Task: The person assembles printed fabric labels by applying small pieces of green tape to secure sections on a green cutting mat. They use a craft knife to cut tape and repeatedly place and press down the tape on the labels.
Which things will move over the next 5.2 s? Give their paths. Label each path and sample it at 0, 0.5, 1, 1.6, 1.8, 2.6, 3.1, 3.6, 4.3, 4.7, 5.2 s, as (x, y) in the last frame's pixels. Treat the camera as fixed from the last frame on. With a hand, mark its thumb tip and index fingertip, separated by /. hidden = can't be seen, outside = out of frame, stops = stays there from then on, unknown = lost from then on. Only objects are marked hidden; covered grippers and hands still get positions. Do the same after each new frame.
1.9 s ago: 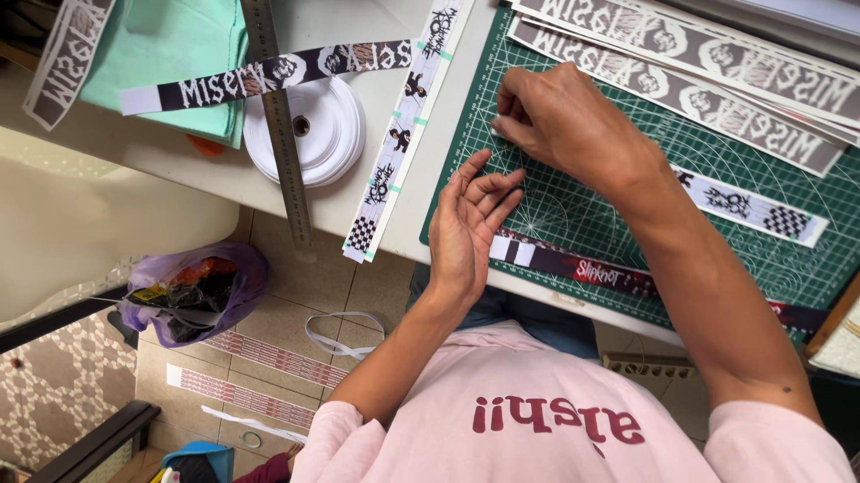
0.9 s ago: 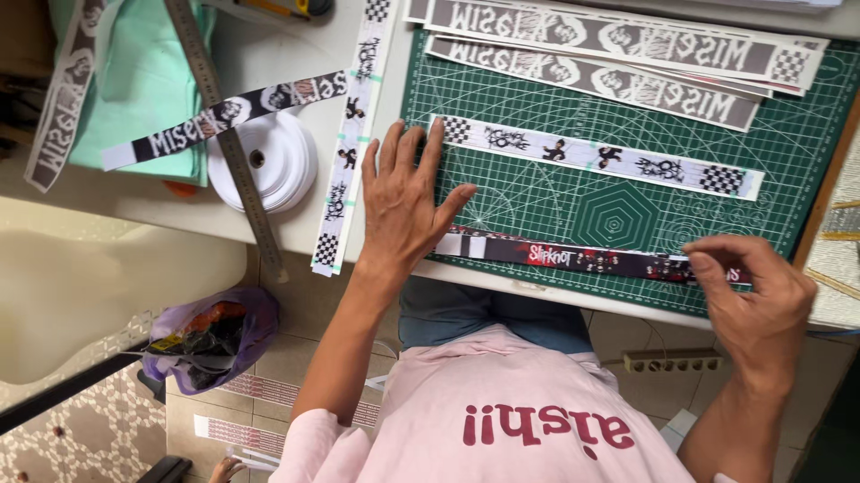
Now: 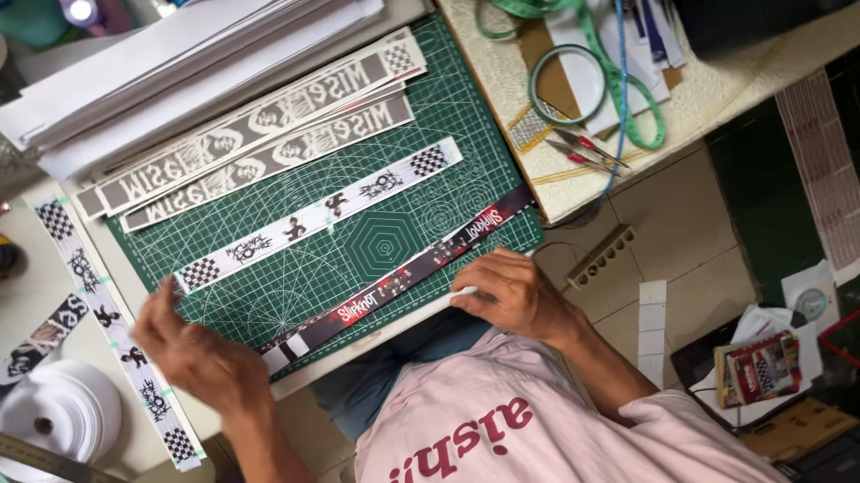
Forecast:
green tape roll: (567, 86) (567, 86) (586, 74) (509, 197) (462, 335) (426, 403) (433, 398) (435, 401) (466, 429) (465, 445) (462, 455)
red-handled thread snips: (586, 150) (586, 150) (607, 131) (609, 307) (559, 414) (540, 478) (536, 463) (540, 456) stops
left hand: (190, 331)/(181, 286) (375, 293)/(355, 262) (381, 297)/(358, 265) (442, 337)/(395, 302) (518, 433)/(421, 343) (475, 423)/(414, 414) (472, 419)/(424, 407) (485, 425)/(428, 402) outside/(455, 411) outside/(449, 381) outside/(451, 381)
right hand: (453, 300)/(461, 288) (581, 164)/(595, 124) (575, 142)/(596, 108) (538, 269)/(547, 251) (493, 362)/(501, 349) (461, 413)/(454, 379) (459, 404)/(457, 383) (459, 389)/(464, 378) (463, 383)/(467, 378) (461, 387)/(464, 382) (456, 388)/(460, 379)

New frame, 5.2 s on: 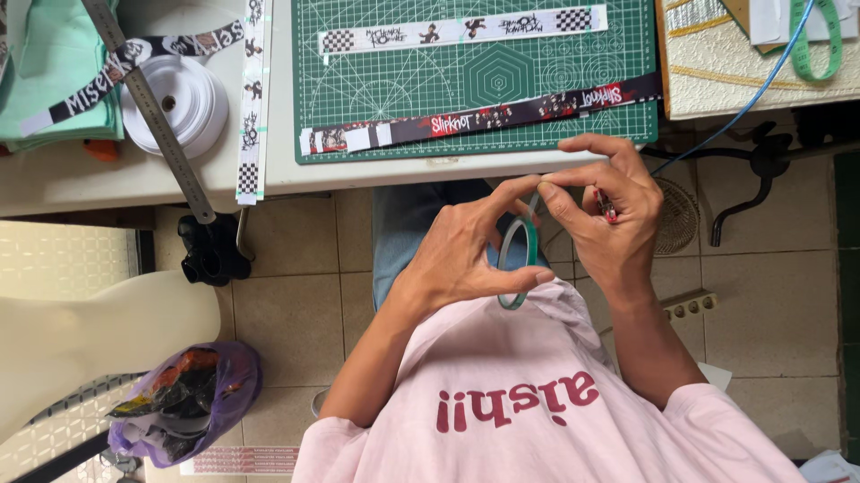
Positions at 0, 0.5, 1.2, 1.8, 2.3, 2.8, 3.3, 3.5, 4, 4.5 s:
green tape roll: (517, 262) (522, 275) (499, 272) stops
red-handled thread snips: (606, 205) (609, 178) (563, 221) (544, 219) (540, 218) stops
left hand: (545, 283)/(542, 178) (536, 300)/(552, 194) (520, 301)/(531, 179) (518, 306)/(531, 185) (517, 306)/(530, 186) stops
right hand: (543, 187)/(552, 175) (558, 199)/(548, 196) (573, 211)/(547, 229) (550, 217)/(540, 225) (547, 215)/(535, 218) (545, 223)/(532, 230) (543, 222)/(530, 228) (542, 223)/(534, 230) (544, 222)/(533, 224) (545, 222)/(533, 220)

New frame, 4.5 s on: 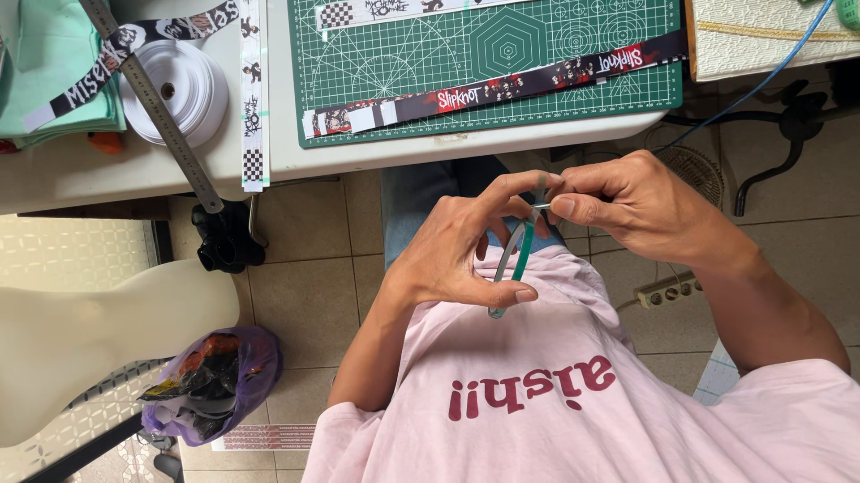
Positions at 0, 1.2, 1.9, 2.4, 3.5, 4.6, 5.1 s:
green tape roll: (512, 267) (512, 232) (515, 253) (515, 257) (502, 249) (506, 249) (500, 218)
red-handled thread snips: (548, 207) (585, 180) (592, 169) (588, 164) (531, 203) (534, 200) (587, 184)
left hand: (531, 300)/(546, 175) (544, 269)/(517, 158) (538, 273)/(526, 175) (531, 289)/(527, 172) (522, 281)/(513, 167) (526, 281)/(519, 168) (535, 261)/(492, 147)
right hand: (558, 207)/(544, 205) (538, 189)/(541, 181) (539, 184)/(545, 179) (537, 183)/(531, 181) (539, 192)/(542, 215) (540, 191)/(551, 218) (543, 206)/(536, 169)

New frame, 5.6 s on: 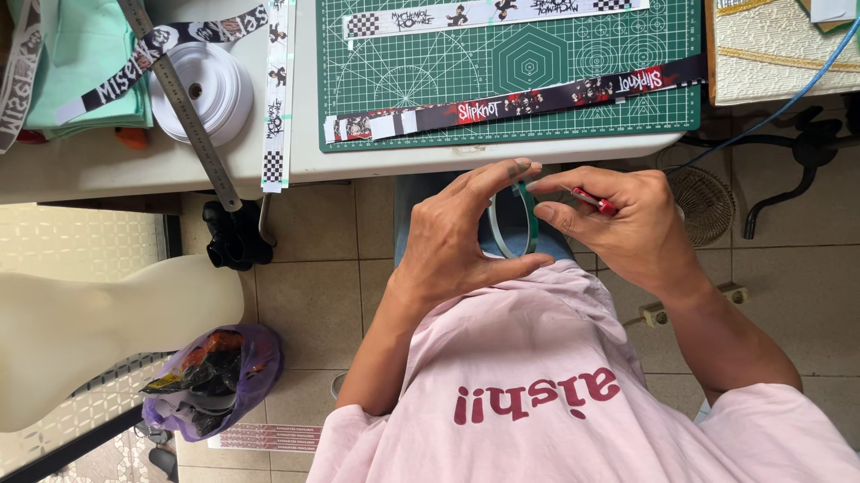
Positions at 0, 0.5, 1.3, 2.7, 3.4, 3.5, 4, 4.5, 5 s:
green tape roll: (513, 220) (532, 232) (525, 256) (515, 270) (516, 271) (516, 271) (516, 270) (519, 252) (523, 251)
red-handled thread snips: (593, 201) (597, 192) (599, 176) (553, 211) (548, 215) (548, 216) (546, 215) (593, 193) (596, 191)
left hand: (551, 259)/(524, 160) (559, 279)/(531, 172) (545, 296)/(518, 166) (542, 315)/(510, 175) (540, 316)/(510, 178) (539, 316)/(510, 177) (540, 316)/(509, 177) (545, 299)/(500, 171) (548, 298)/(509, 173)
right hand: (541, 212)/(538, 183) (544, 195)/(549, 184) (546, 185)/(550, 177) (564, 200)/(556, 215) (552, 202)/(541, 203) (551, 202)/(540, 203) (551, 201)/(545, 209) (552, 206)/(547, 187) (544, 203)/(546, 195)

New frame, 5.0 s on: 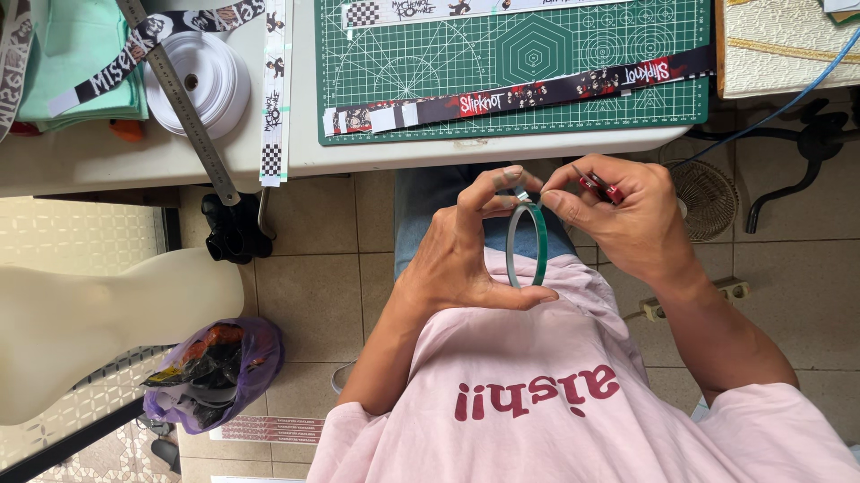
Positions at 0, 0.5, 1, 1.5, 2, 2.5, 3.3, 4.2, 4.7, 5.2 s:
green tape roll: (527, 247) (532, 250) (529, 252) (528, 264) (517, 258) (518, 259) (522, 217) outside (799, 15) (742, 33)
red-handled thread snips: (601, 186) (608, 178) (611, 184) (596, 177) (558, 206) (550, 209) hidden outside (823, 48) outside
left hand: (551, 295)/(514, 168) (551, 306)/(519, 176) (551, 303)/(518, 169) (545, 318)/(516, 179) (538, 311)/(500, 167) (539, 312)/(505, 172) (548, 271)/(485, 143) (510, 137)/(450, 24) (482, 128)/(430, 45) (484, 118)/(432, 40)
right hand: (548, 198)/(550, 191) (553, 187)/(556, 181) (552, 186)/(554, 177) (573, 185)/(552, 190) (567, 194)/(563, 206) (551, 192)/(562, 218) (626, 202)/(589, 203) (802, 83)/(821, 56) (790, 82)/(806, 51) (858, 24)/outside

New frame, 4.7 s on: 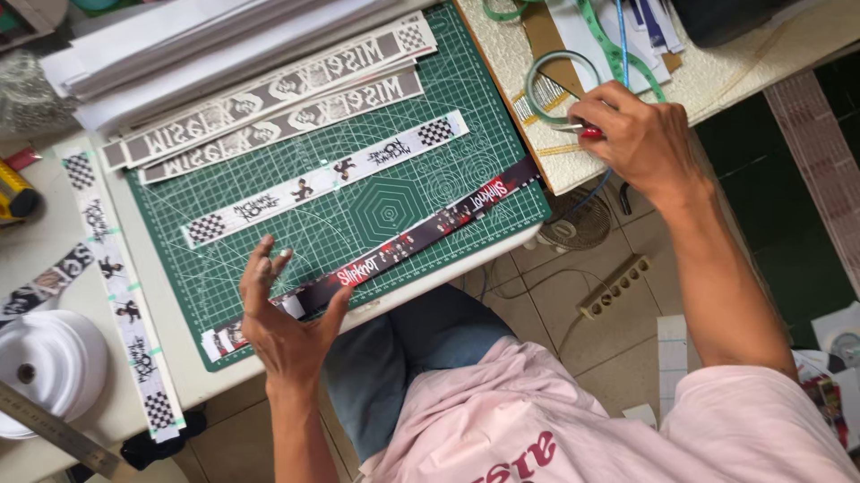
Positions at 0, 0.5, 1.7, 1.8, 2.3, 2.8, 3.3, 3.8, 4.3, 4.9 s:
green tape roll: (563, 89) (529, 113) stops
red-handled thread snips: (585, 130) (610, 71) (486, 99) (486, 99) (486, 99) hidden hidden hidden hidden hidden
left hand: (354, 284)/(265, 259) (351, 273)/(265, 252) (432, 337)/(337, 273) (432, 330)/(336, 272) (437, 308)/(364, 268) (433, 292)/(391, 252) (428, 246)/(383, 191) (432, 234)/(389, 184) (437, 231)/(390, 182) (440, 233)/(392, 182)
right hand: (583, 138)/(581, 117) (604, 89)/(608, 62) (412, 235)/(414, 217) (404, 237)/(409, 215) (398, 241)/(408, 214) (410, 226)/(423, 200) (420, 129)/(419, 114) (364, 145)/(361, 131) (357, 149)/(351, 137) (353, 152)/(341, 143)

